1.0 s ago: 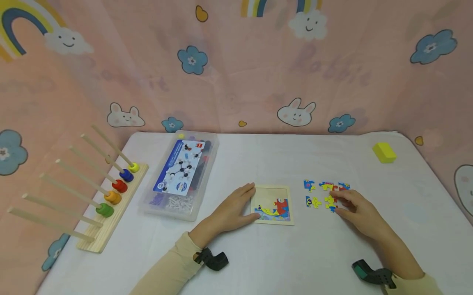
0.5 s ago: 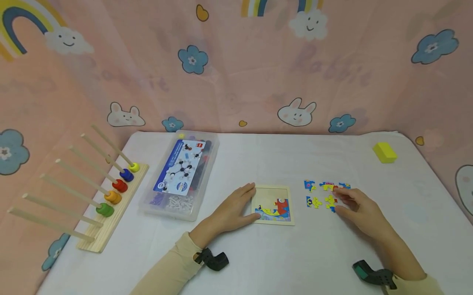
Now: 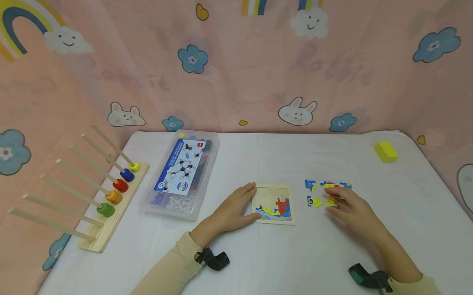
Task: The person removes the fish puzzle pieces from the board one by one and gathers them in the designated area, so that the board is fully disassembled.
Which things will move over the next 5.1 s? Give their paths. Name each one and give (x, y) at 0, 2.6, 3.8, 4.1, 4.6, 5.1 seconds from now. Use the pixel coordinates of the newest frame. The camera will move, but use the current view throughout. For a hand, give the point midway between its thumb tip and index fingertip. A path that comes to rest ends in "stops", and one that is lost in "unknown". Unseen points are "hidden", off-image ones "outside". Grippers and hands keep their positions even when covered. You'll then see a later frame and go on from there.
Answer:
mostly red puzzle piece: (282, 206) (282, 206) (334, 201) (347, 203) stops
right hand: (329, 198) (288, 202) (342, 200) (354, 202) stops

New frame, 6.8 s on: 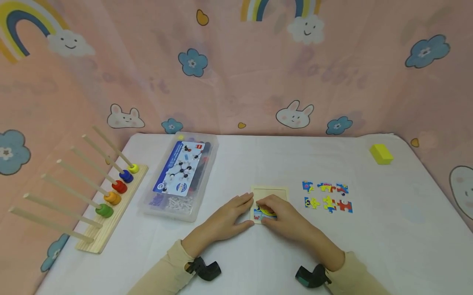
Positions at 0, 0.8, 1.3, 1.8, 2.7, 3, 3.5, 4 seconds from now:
light blue and yellow corner puzzle piece: (258, 214) (258, 213) (258, 213) (261, 211) (309, 218) (311, 219) stops
right hand: (265, 210) (266, 211) (265, 211) (268, 209) (314, 216) stops

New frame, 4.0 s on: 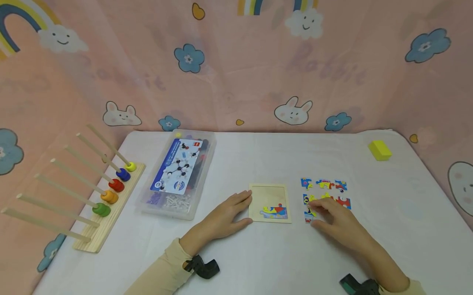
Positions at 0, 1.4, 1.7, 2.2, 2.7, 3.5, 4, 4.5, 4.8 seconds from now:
yellow and blue edge puzzle piece: (270, 212) (269, 212) (269, 212) (269, 213) (270, 212) (301, 213) (331, 218) stops
right hand: (315, 212) (272, 211) (271, 214) (272, 212) (274, 211) (304, 212) (333, 217) stops

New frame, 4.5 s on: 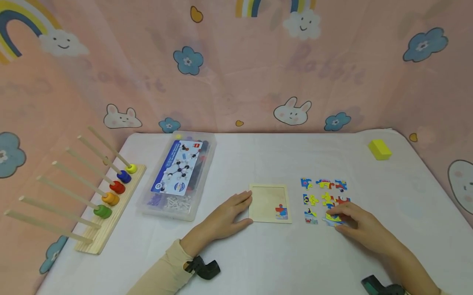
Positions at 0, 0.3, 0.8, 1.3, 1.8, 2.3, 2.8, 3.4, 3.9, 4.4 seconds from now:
red and blue corner puzzle piece: (282, 212) (282, 212) (282, 212) (282, 212) (282, 212) (281, 211) (280, 211) (285, 209) (314, 212) (346, 217)
right hand: (335, 219) (335, 218) (327, 214) (299, 211) (286, 210) (286, 211) (286, 211) (291, 208) (318, 210) (348, 214)

